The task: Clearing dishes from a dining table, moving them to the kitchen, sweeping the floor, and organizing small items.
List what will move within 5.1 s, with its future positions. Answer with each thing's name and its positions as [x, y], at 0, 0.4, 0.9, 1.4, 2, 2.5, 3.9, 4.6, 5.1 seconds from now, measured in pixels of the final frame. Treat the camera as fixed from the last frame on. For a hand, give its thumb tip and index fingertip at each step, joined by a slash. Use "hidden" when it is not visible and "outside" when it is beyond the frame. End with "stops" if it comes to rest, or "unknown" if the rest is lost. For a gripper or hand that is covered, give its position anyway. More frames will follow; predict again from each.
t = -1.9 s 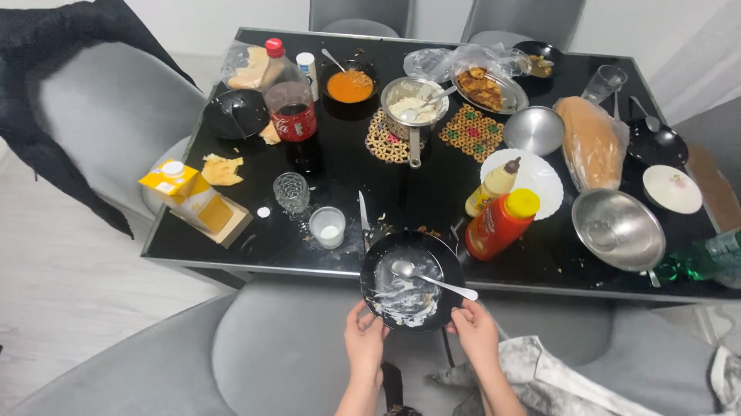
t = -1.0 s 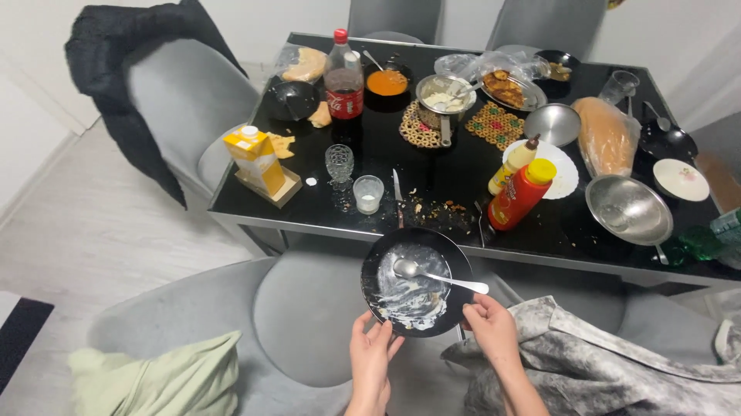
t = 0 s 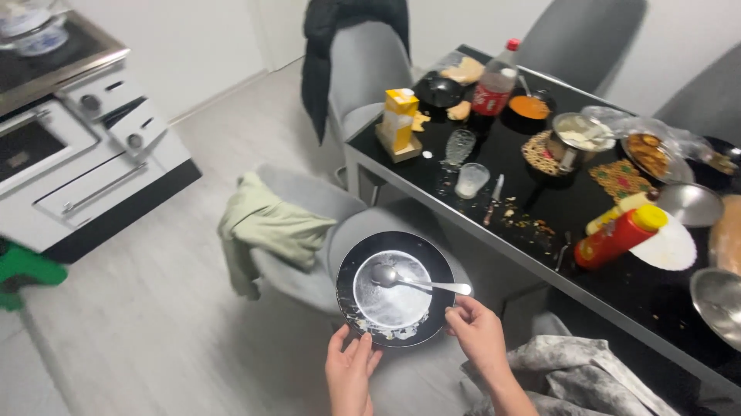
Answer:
dirty black bowl with spoon: [395, 289] [319, 317] [170, 371] outside outside outside outside outside outside
left hand: [366, 336]/[349, 327] [298, 377]/[282, 368] outside outside outside outside outside outside outside
right hand: [450, 312]/[447, 307] [384, 326]/[381, 319] [256, 362]/[250, 358] [109, 396]/[105, 394] outside outside outside outside outside

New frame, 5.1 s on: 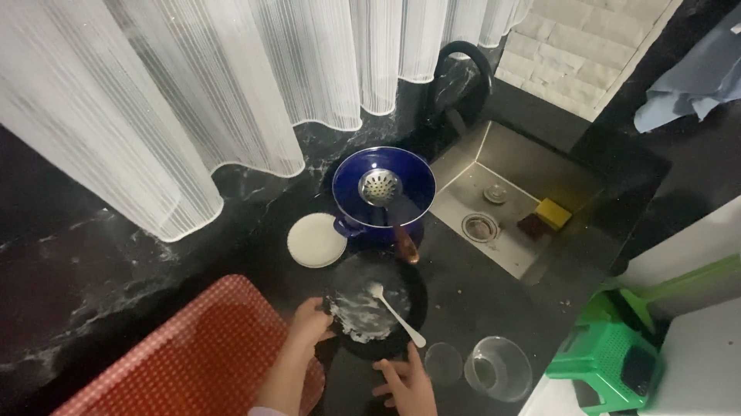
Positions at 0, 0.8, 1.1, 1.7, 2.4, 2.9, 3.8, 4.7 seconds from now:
dirty black bowl with spoon: [374, 304] [389, 287] [384, 291] [384, 291] [384, 291] [384, 291] hidden hidden
left hand: [332, 316]/[324, 302] [346, 301]/[338, 288] [340, 304]/[338, 297] outside outside outside unknown
right hand: [383, 353]/[416, 343] [377, 353]/[414, 338] [374, 365]/[388, 348] outside outside outside unknown

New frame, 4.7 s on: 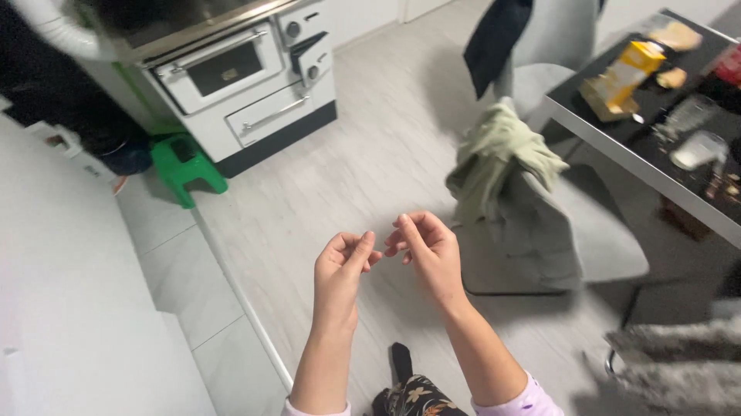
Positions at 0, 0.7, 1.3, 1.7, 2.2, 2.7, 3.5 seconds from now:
left hand: [370, 233]/[369, 248] [599, 271]/[590, 285] outside outside outside outside outside
right hand: [403, 218]/[394, 225] [681, 272]/[657, 276] outside outside outside outside outside

